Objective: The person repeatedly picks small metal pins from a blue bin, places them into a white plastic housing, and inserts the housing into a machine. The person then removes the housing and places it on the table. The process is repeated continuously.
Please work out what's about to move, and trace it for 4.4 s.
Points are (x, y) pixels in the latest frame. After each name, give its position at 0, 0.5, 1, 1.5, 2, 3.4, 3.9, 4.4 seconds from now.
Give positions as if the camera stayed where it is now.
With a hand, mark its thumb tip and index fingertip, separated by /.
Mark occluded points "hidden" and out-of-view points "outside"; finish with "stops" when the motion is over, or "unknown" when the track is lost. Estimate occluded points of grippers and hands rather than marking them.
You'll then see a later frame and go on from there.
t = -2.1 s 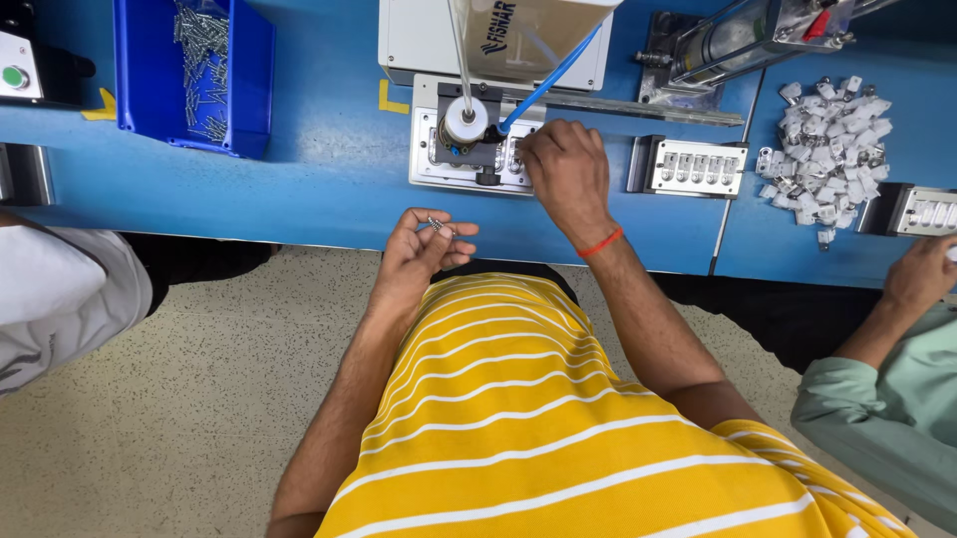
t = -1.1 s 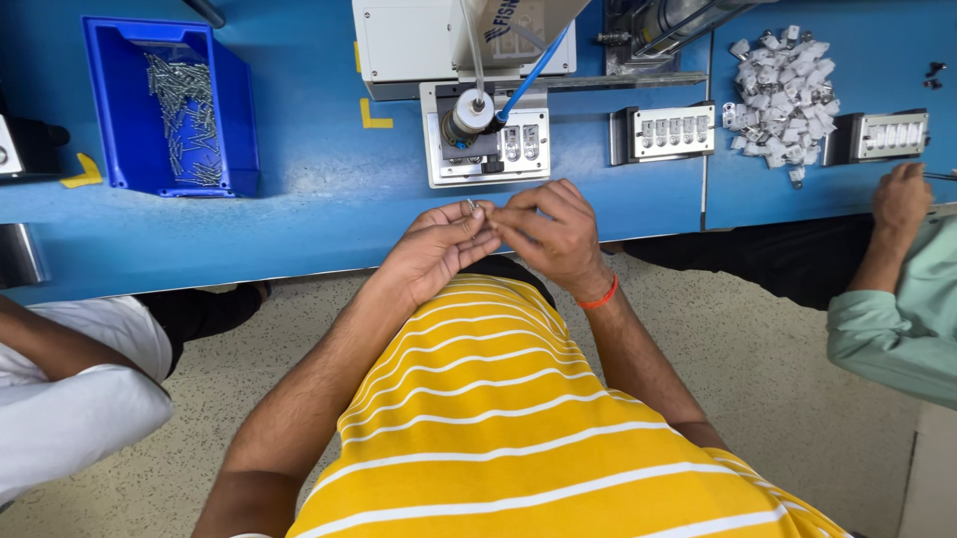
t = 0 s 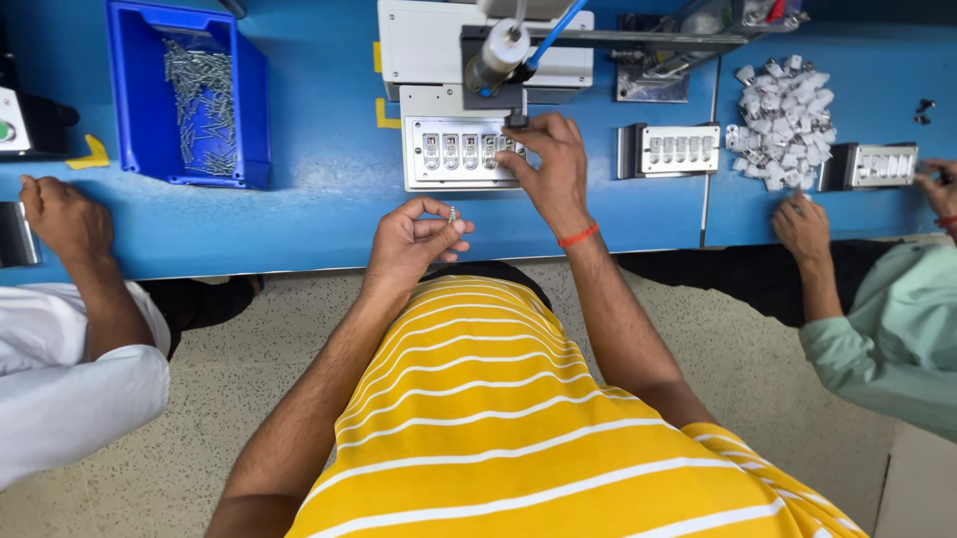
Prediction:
bunch of small metal pins: (452, 217) (435, 220) (413, 195) (395, 202) (421, 192) (406, 193) (425, 183) hidden
left hand: (458, 226)/(453, 219) (453, 219)/(438, 219) (427, 199)/(423, 192) (400, 206)/(394, 195) (421, 202)/(418, 196) (403, 194)/(415, 194) (426, 183)/(438, 187) (381, 192)/(395, 183)
right hand: (499, 158)/(507, 131) (446, 227)/(444, 205) (467, 160)/(467, 152) (454, 151)/(454, 141) (431, 198)/(430, 183) (434, 149)/(435, 138) (430, 195)/(429, 180) (424, 146)/(422, 137)

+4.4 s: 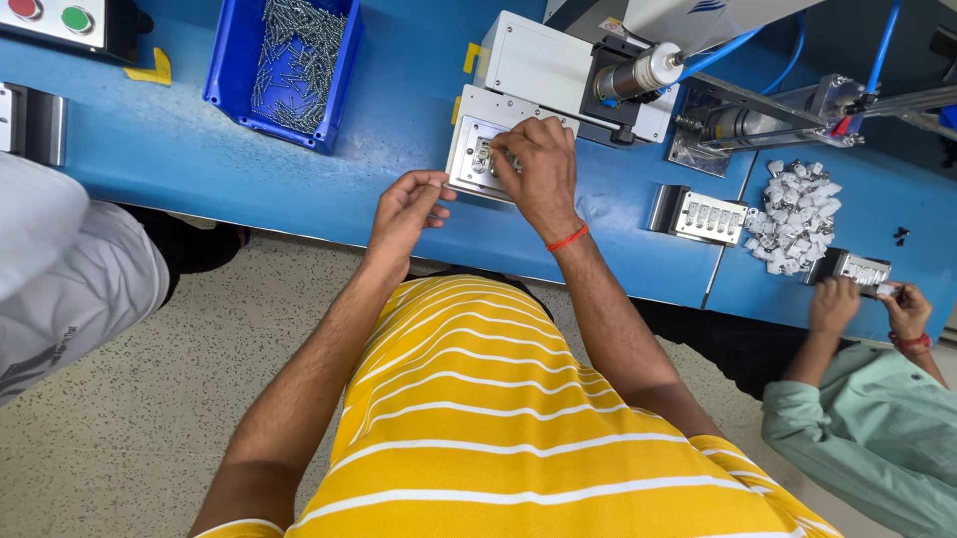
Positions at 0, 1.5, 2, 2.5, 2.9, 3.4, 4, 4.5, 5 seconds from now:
five-slot metal fixture plate: (511, 161) (328, 88) (277, 43) outside stops
five-slot metal fixture plate: (6, 118) (6, 118) (6, 118) (326, 176) (447, 205) (675, 272) (659, 279) stops
five-slot metal fixture plate: (710, 218) (710, 218) (710, 218) (710, 218) (710, 218) (710, 218) (694, 217) (508, 158) (499, 158)
left hand: (435, 184)/(447, 179) (345, 118)/(345, 98) (262, 55)/(273, 49) (404, 210)/(404, 200) (397, 208)/(399, 198) (414, 196)/(419, 191) (407, 204)/(401, 184) (425, 150)/(424, 150) (430, 156)/(426, 162)
right hand: (493, 154)/(494, 145) (359, 153)/(348, 44) (408, 239)/(398, 204) (375, 235)/(345, 184) (437, 244)/(434, 217) (657, 297)/(666, 274) (680, 240)/(693, 192) (491, 190)/(505, 126) (509, 208)/(547, 135)

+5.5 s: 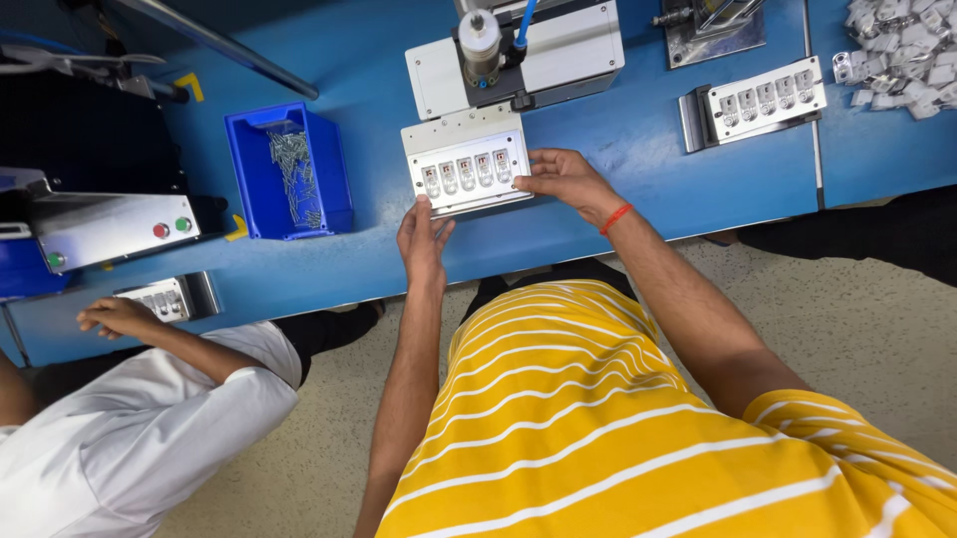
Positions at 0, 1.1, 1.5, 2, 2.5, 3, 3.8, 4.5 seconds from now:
five-slot metal fixture plate: (470, 172) (503, 163) stops
bunch of small metal pins: hidden hidden hidden (304, 196) (303, 192) (301, 191) (500, 242) (512, 237)
left hand: (421, 205)/(429, 206) (317, 228)/(318, 223) (332, 187)/(310, 165) (296, 193)/(299, 176) (288, 192)/(294, 178) (287, 193)/(289, 181) (502, 239)/(513, 236) (516, 231)/(527, 232)
right hand: (522, 179)/(521, 159) (571, 207)/(590, 163) (572, 216)/(594, 168) (573, 215)/(595, 165) (577, 210)/(599, 163) (578, 209)/(600, 161) (549, 232)/(546, 218) (529, 240)/(528, 230)

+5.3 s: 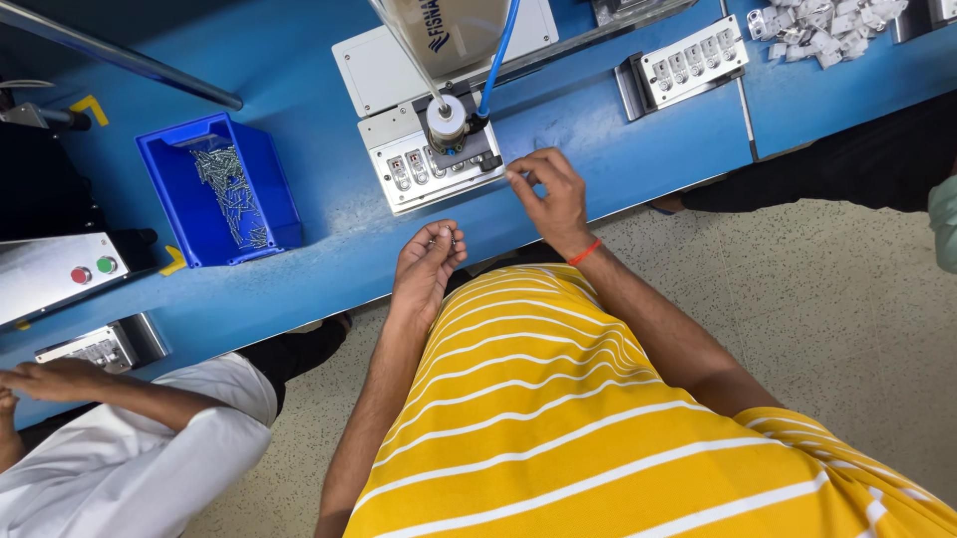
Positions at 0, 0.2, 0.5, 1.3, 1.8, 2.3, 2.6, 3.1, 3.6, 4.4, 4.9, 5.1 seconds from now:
bunch of small metal pins: (438, 239) (436, 240) (437, 243) (452, 244) (459, 240) (449, 240) (449, 242) (454, 239) (456, 238) (455, 232) (429, 237) (425, 244)
left hand: (446, 230)/(454, 228) (443, 232)/(450, 228) (446, 240)/(447, 228) (459, 241)/(462, 228) (478, 237)/(482, 220) (457, 237)/(465, 221) (456, 240)/(463, 220) (465, 242)/(464, 204) (456, 236)/(456, 201) (449, 226)/(450, 194) (429, 233)/(428, 206) (426, 240)/(425, 212)
right hand: (508, 175)/(510, 168) (522, 151)/(524, 143) (503, 135)/(504, 125) (492, 186)/(491, 176) (491, 240)/(488, 228) (497, 141)/(496, 134) (495, 136)/(497, 134) (469, 246)/(459, 226) (464, 244)/(466, 229) (464, 251)/(467, 239) (502, 134)/(502, 131) (508, 139)/(505, 121)

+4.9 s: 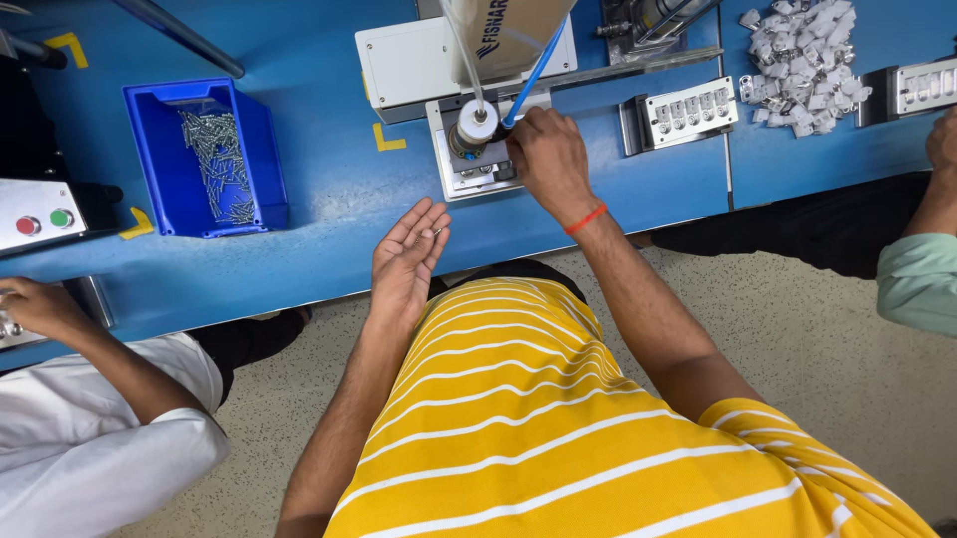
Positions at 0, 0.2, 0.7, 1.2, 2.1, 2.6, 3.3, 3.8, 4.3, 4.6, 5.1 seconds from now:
five-slot metal fixture plate: (499, 154) (499, 154) (499, 154) (499, 154) (499, 154) (499, 154) (399, 205) (330, 236) (174, 229) (163, 209) (134, 149)
bunch of small metal pins: (428, 233) (423, 240) (448, 237) hidden hidden hidden hidden hidden hidden hidden hidden
left hand: (429, 229)/(429, 203) (426, 235)/(426, 209) (447, 236)/(454, 205) (420, 224)/(433, 211) (422, 220)/(442, 223) (406, 210)/(445, 208) (405, 232)/(424, 224) (413, 222)/(412, 200) (226, 199)/(234, 184) (214, 182)/(229, 168) (276, 178)/(248, 157)
right hand: (513, 144)/(513, 141) (519, 149)/(519, 132) (457, 250)/(453, 229) (455, 192)/(453, 180) (432, 243)/(422, 228) (438, 181)/(432, 170) (452, 198)/(419, 131) (406, 221)/(370, 157) (393, 277)/(355, 237) (439, 264)/(416, 229) (455, 259)/(440, 228)

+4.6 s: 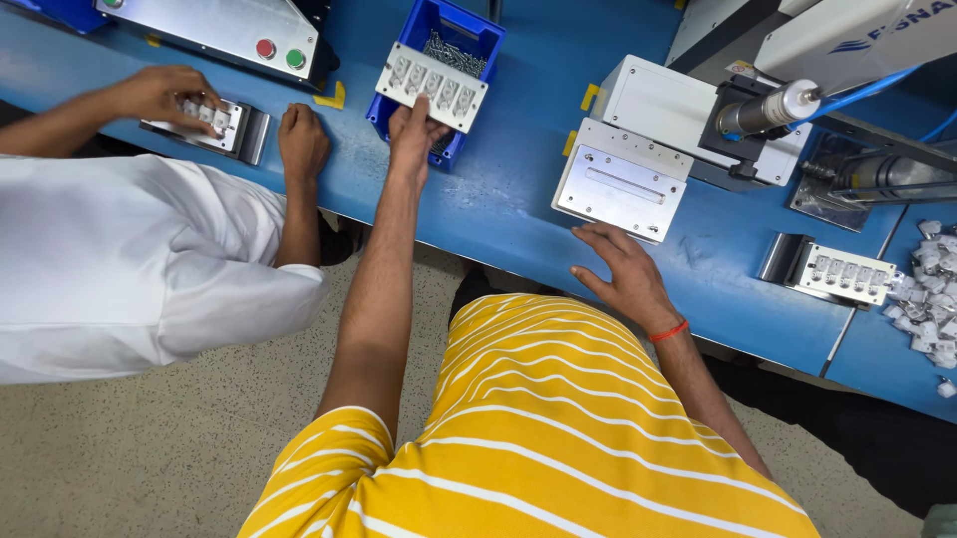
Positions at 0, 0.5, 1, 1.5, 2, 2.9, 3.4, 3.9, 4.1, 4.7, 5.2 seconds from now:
five-slot metal fixture plate: (194, 120) (194, 120) (194, 120) (194, 120) (194, 120) (194, 120) (429, 178) (680, 277) (789, 326) (794, 336) (794, 336)
five-slot metal fixture plate: (431, 87) (510, 24) stops
five-slot metal fixture plate: (848, 275) (848, 275) (848, 275) (848, 275) (848, 275) (848, 275) (848, 275) (848, 275) (848, 275) (845, 284) (692, 219)
bunch of small metal pins: hidden hidden (421, 93) (416, 104) (412, 101) (514, 224) (473, 269) (504, 253) (520, 243) (524, 253) hidden
left hand: (423, 96)/(438, 95) (448, 127)/(441, 97) (418, 78)/(427, 73) (424, 90)/(425, 71) (385, 77)/(411, 67) (507, 218)/(523, 201) (464, 251)/(480, 253) (506, 230)/(518, 239) (524, 219)/(536, 229) (535, 229)/(541, 237) (516, 216)/(511, 219)
right hand: (574, 274)/(576, 234) (582, 279)/(585, 247) (586, 282)/(590, 253) (587, 285)/(589, 253) (587, 291)/(590, 260) (560, 260)/(573, 243) (461, 226)/(451, 187) (641, 307)/(648, 282) (771, 370)/(766, 333) (803, 309)/(819, 256) (649, 256)/(668, 198)

